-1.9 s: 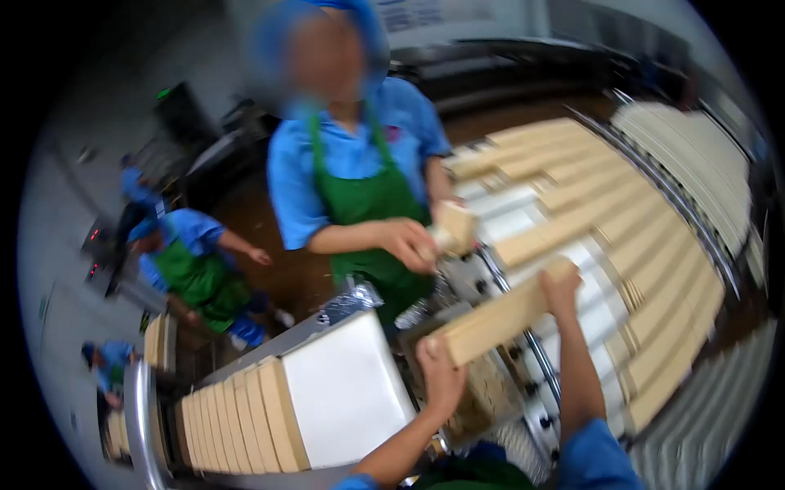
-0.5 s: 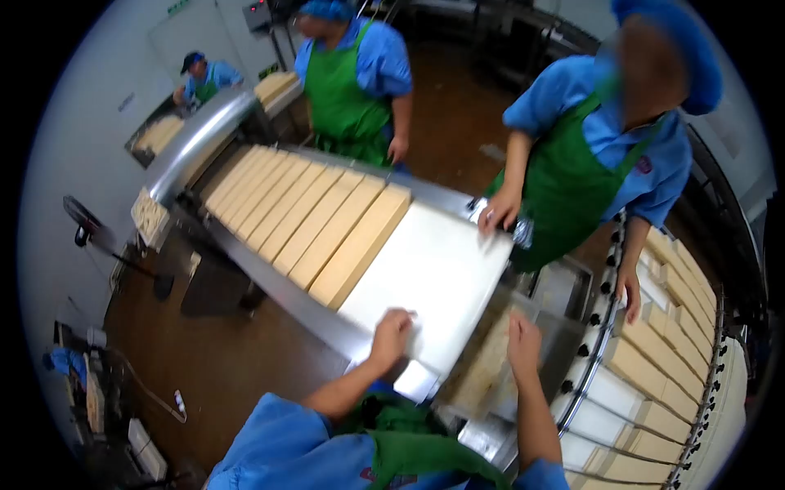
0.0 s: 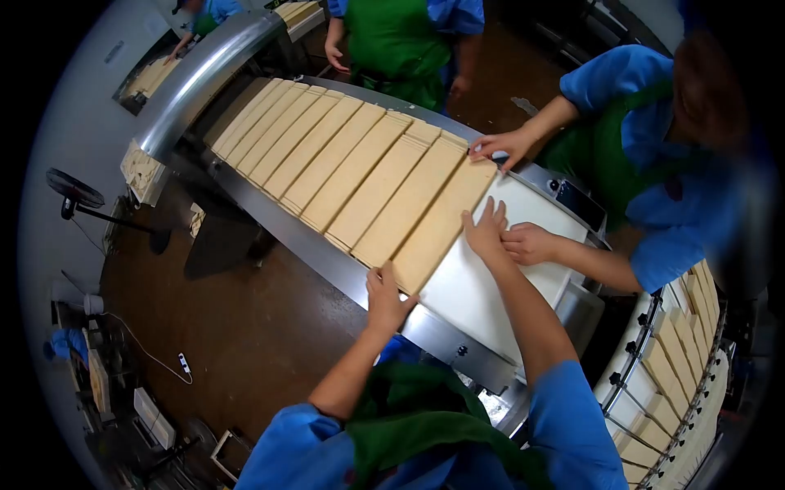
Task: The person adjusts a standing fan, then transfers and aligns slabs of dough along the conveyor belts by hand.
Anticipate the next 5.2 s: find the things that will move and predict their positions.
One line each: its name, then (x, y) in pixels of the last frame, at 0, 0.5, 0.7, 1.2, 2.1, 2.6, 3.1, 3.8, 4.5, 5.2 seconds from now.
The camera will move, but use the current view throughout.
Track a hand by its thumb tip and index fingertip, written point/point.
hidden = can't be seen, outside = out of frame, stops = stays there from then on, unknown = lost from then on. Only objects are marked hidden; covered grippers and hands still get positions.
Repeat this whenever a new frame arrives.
long beige dough slab: (412, 200) (403, 195) (412, 186) (410, 205) (483, 255) (614, 356) (637, 379) hidden hidden hidden
long beige dough slab: hidden hidden hidden hidden hidden hidden hidden (485, 229) (414, 199) (409, 174)
left hand: (415, 298)/(388, 262) (371, 269)/(357, 246) (374, 261)/(355, 237) (388, 262)/(364, 235) (446, 288)/(428, 256) (580, 361)/(602, 326) (626, 377)/(647, 359) (585, 382)/(590, 377) (387, 263)/(354, 239) (400, 247)/(366, 222)
right hand: (463, 215)/(493, 200) (317, 298)/(320, 284) (369, 205)/(384, 185) (423, 144)/(448, 135) (523, 219)/(558, 224) (651, 371)/(651, 386) (657, 391)/(659, 400) (599, 388)/(627, 374) (544, 325)/(551, 310) (426, 145)/(448, 129)

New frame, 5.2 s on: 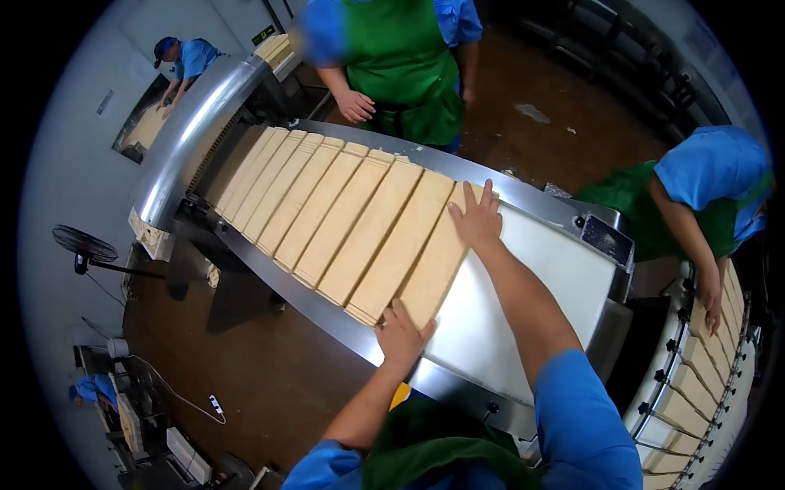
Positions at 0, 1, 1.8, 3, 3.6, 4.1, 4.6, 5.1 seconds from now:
long beige dough slab: (439, 260) (664, 403) (684, 449) hidden hidden hidden hidden hidden
left hand: (433, 323)/(394, 301) (577, 392)/(594, 362) (646, 441)/(661, 429) (571, 416)/(579, 409) (537, 449)/(532, 442) (533, 474)/(530, 465) (523, 469)/(528, 457) (472, 422)/(473, 406)
right hand: (451, 206)/(471, 183) (658, 377)/(670, 385) (680, 431)/(674, 437) (625, 412)/(637, 399) (631, 406)/(639, 398) (632, 409)/(637, 404) (629, 402)/(632, 399) (623, 395)/(636, 391)

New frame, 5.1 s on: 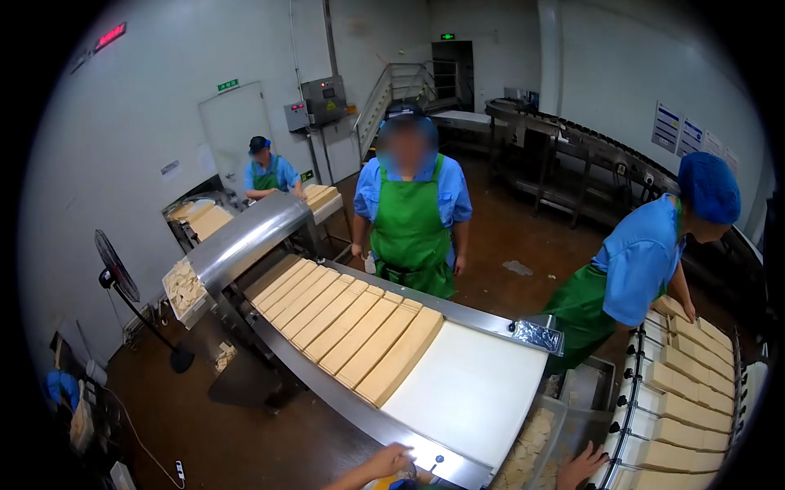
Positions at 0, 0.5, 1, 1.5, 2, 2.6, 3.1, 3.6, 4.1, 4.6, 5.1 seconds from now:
long beige dough slab: (401, 355) (402, 349) (397, 349) (443, 373) (567, 444) outside outside outside hidden hidden hidden
left hand: (411, 461)/(414, 451) (387, 408)/(365, 388) (386, 402)/(368, 382) (406, 418)/(401, 392) (499, 454)/(514, 425) outside outside outside/(599, 479) (404, 410)/(382, 390) (383, 392)/(361, 372) (388, 394)/(363, 374)
right hand: (575, 455)/(589, 448) (454, 393)/(469, 374) (416, 320)/(432, 309) (468, 348)/(494, 346) (597, 444)/(617, 453) outside unknown

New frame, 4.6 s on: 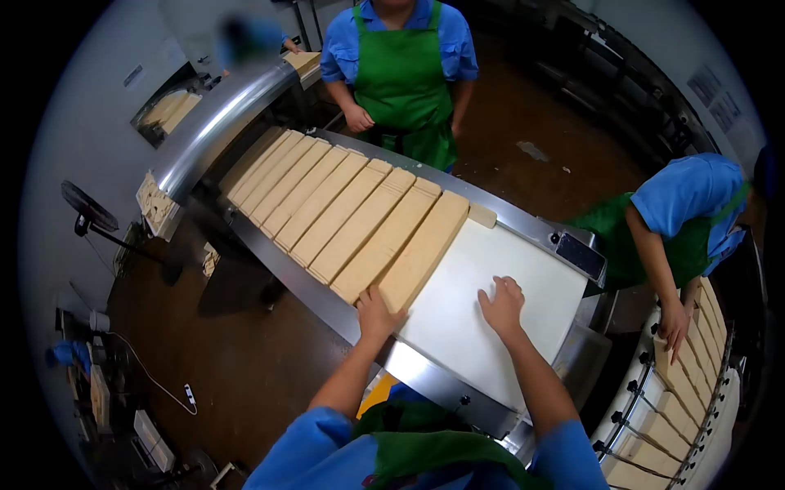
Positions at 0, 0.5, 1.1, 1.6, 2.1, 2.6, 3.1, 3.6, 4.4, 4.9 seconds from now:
long beige dough slab: (424, 251) (420, 259) (495, 316) (582, 425) (592, 463) outside outside outside hidden hidden
long beige dough slab: hidden hidden hidden hidden hidden hidden hidden (416, 265) (416, 265) (422, 249)
left hand: (402, 311)/(374, 285) (408, 313)/(376, 287) (451, 349)/(435, 320) (540, 422)/(560, 393) outside outside outside (583, 482)/(608, 477) (444, 356)/(435, 336) (397, 314)/(370, 291)
right hand: (483, 294)/(494, 280) (432, 211)/(453, 197) (526, 285)/(560, 283) (617, 437)/(628, 446) outside outside outside (622, 488)/outside (585, 417)/(588, 411) (486, 326)/(487, 318)

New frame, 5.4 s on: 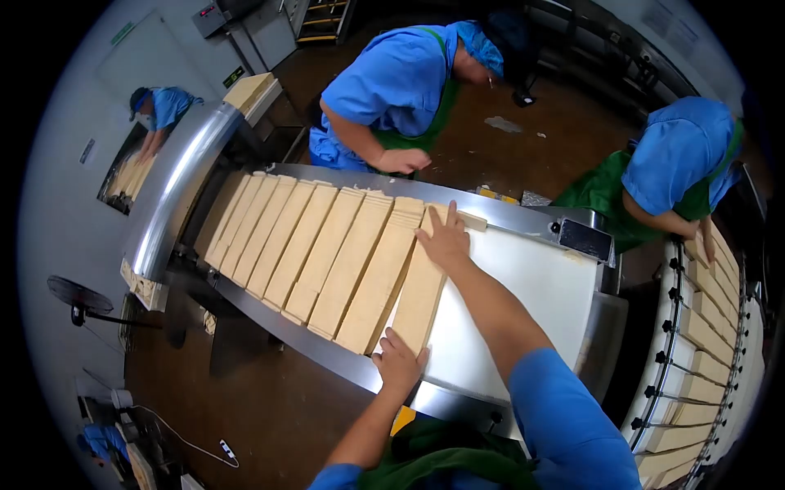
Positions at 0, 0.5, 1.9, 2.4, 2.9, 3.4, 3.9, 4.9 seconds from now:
long beige dough slab: (421, 285) (528, 314) hidden hidden hidden hidden hidden hidden
left hand: (426, 351)/(385, 330) (467, 376)/(449, 341) unknown
right hand: (419, 236)/(437, 209) (525, 275)/(557, 260) unknown

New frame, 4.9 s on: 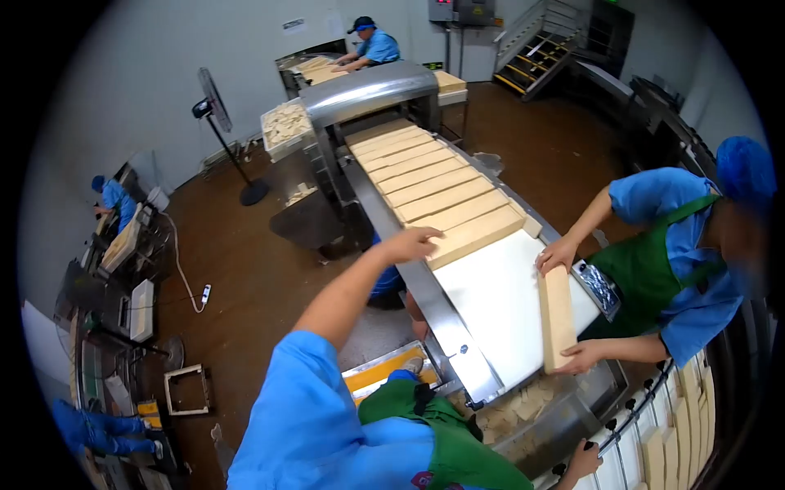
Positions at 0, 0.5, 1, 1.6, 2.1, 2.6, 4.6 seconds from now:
long beige dough slab: (475, 235) (475, 235) (485, 229) (483, 234) (537, 310) (626, 426) hidden
left hand: (435, 248)/(442, 237) (440, 285)/(431, 262) (452, 266)/(438, 239) (458, 269)/(440, 243) (489, 311)/(493, 283) (603, 407)/(628, 384) unknown
right hand: (584, 442)/(592, 447) (586, 439)/(592, 443) (532, 312)/(549, 304) (502, 207)/(518, 204) (570, 304)/(593, 325) (644, 451)/(642, 471) unknown

